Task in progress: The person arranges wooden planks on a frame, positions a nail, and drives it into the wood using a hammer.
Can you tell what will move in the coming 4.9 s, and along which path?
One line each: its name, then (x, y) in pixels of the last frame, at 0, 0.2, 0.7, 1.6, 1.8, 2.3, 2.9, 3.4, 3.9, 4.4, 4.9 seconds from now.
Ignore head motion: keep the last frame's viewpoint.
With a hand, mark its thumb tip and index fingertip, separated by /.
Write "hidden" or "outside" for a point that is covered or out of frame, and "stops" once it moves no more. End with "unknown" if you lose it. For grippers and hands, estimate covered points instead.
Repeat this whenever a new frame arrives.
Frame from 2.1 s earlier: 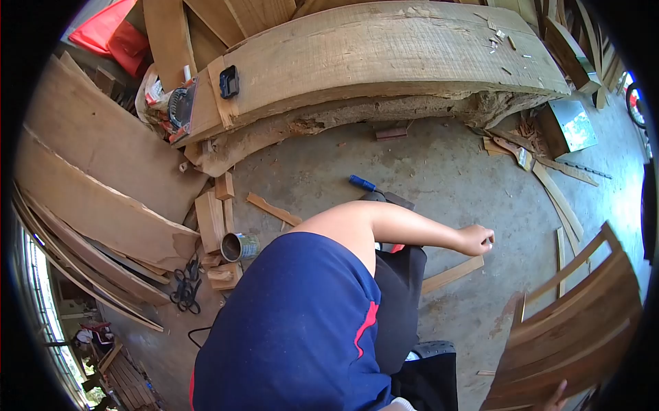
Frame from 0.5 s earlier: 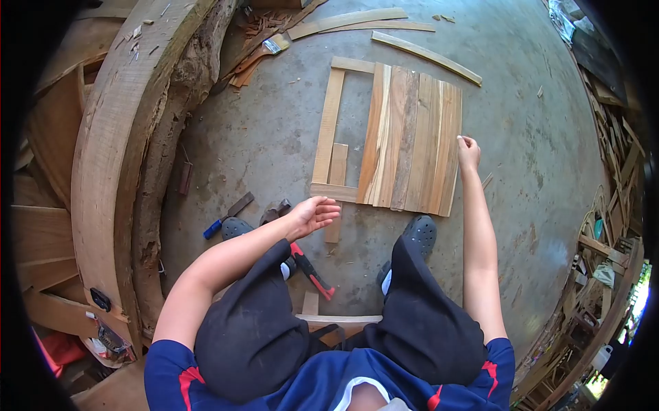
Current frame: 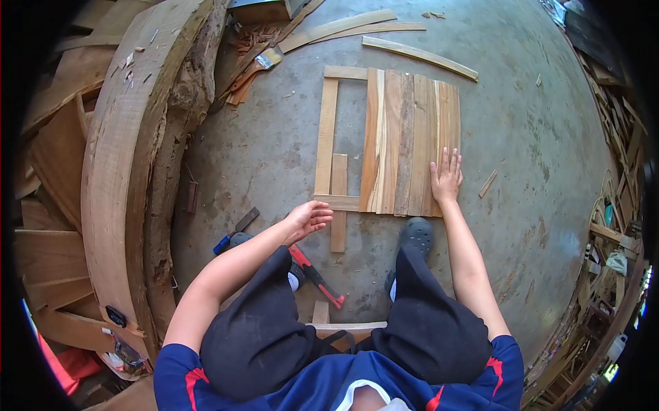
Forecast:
left hand: (320, 203)/(327, 206) (317, 193)/(318, 195) (318, 174)/(319, 181) (327, 193)/(318, 184) (332, 202)/(318, 180) (332, 203)/(316, 178) (332, 203)/(315, 181) (329, 215)/(330, 197) (328, 209)/(331, 203) (329, 212)/(329, 200) (293, 96)/(292, 88)

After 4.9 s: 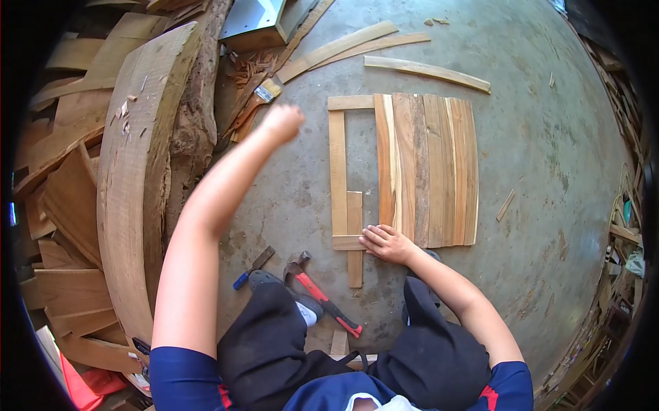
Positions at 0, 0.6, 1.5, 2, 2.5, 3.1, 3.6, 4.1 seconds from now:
wide brown plank: (336, 47) (341, 45) (334, 181) (350, 185) (372, 173) (370, 172) (369, 175) (370, 179)
left hand: (296, 133)/(295, 124) (296, 78)/(288, 69) (345, 231)/(333, 225) (373, 254)/(367, 231) (381, 243)/(376, 221) (375, 237)/(370, 217) (368, 238)/(368, 218) (369, 226)/(361, 219)
right hand: (372, 249)/(363, 237) (398, 251)/(386, 234) (467, 224)/(485, 215) (466, 233)/(483, 227) (466, 234)/(484, 228) (466, 234)/(482, 229) stops

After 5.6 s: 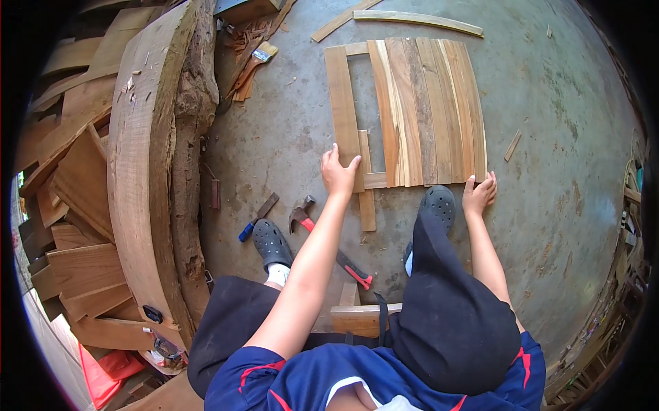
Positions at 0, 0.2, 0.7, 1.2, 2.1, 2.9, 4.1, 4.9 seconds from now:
narrow reddish plank: (345, 17) (345, 17) (345, 17) outside (370, 110) stops
left hand: (359, 159)/(334, 145) (359, 157)/(333, 144) (353, 53)/(344, 40) (325, 32)/(314, 28) (377, 170)/(365, 153) (375, 165)/(372, 146) (356, 148)/(350, 135) (353, 145)/(352, 137)

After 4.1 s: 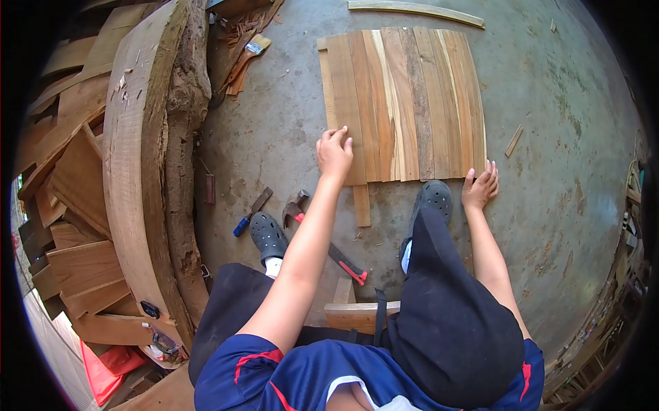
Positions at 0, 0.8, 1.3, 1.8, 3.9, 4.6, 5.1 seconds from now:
wide brown plank: (347, 107) (345, 104) (345, 103) (338, 100) (362, 101) (366, 107) (366, 107)
narrow reddish plank: (366, 104) (366, 104) (366, 104) (357, 98) (353, 116) stops
rough grey-brown plank: (417, 9) (417, 9) (417, 9) (417, 9) (417, 9) (417, 9) (431, 10)
left hand: (350, 141)/(343, 128) (347, 138)/(346, 130) (356, 136)/(343, 125) (364, 137)/(348, 118) (361, 141)/(361, 120) (377, 70)/(372, 58) (389, 17)/(373, 2)

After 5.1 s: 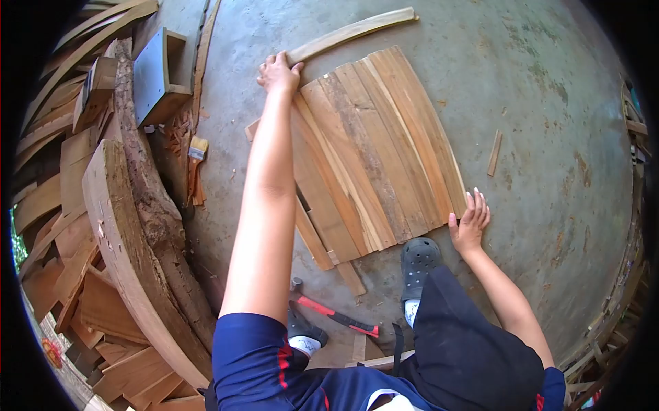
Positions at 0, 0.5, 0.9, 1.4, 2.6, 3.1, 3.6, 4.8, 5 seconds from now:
narrow reddish plank: (308, 231) (308, 231) (308, 231) (274, 208) (261, 224) (261, 224) (261, 224) (278, 206) (278, 209)
rough grey-brown plank: (349, 32) (229, 118) (265, 235) (284, 207) (287, 206) (295, 200) (294, 200) (298, 194) (298, 194)
left hand: (306, 66)/(284, 54) (248, 150)/(272, 155) (305, 265)/(312, 258) (316, 247)/(314, 251) (308, 247)/(295, 237) (316, 244)/(305, 233) (314, 243)/(303, 232) (295, 229)/(289, 223) (296, 233)/(286, 223)

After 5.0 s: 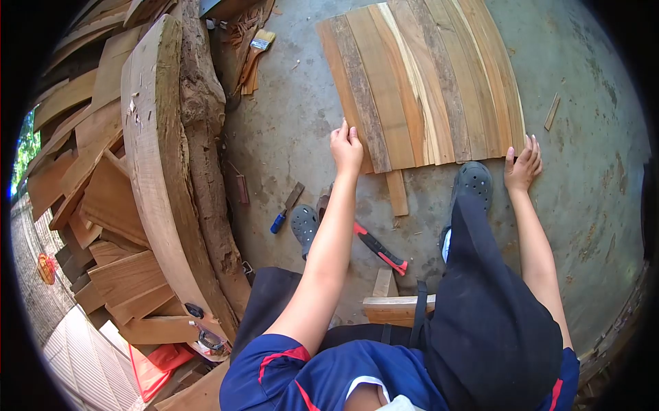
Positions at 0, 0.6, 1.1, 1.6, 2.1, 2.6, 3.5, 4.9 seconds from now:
wide brown plank: (385, 87) (385, 87) (385, 87) (385, 87) (385, 87) (374, 80) (352, 92) (352, 92)
narrow reddish plank: (344, 94) (329, 91) (327, 104) stops
rough grey-brown plank: (362, 92) (362, 92) (359, 88) (349, 87) (300, 114) (306, 124) (299, 117) (386, 80)
left hand: (352, 129)/(343, 118) (336, 135)/(327, 124) (378, 123)/(355, 105) (365, 127)/(346, 110) (322, 141)/(312, 131) (393, 127)/(383, 105) (320, 138)/(293, 130) (401, 110)/(380, 92)

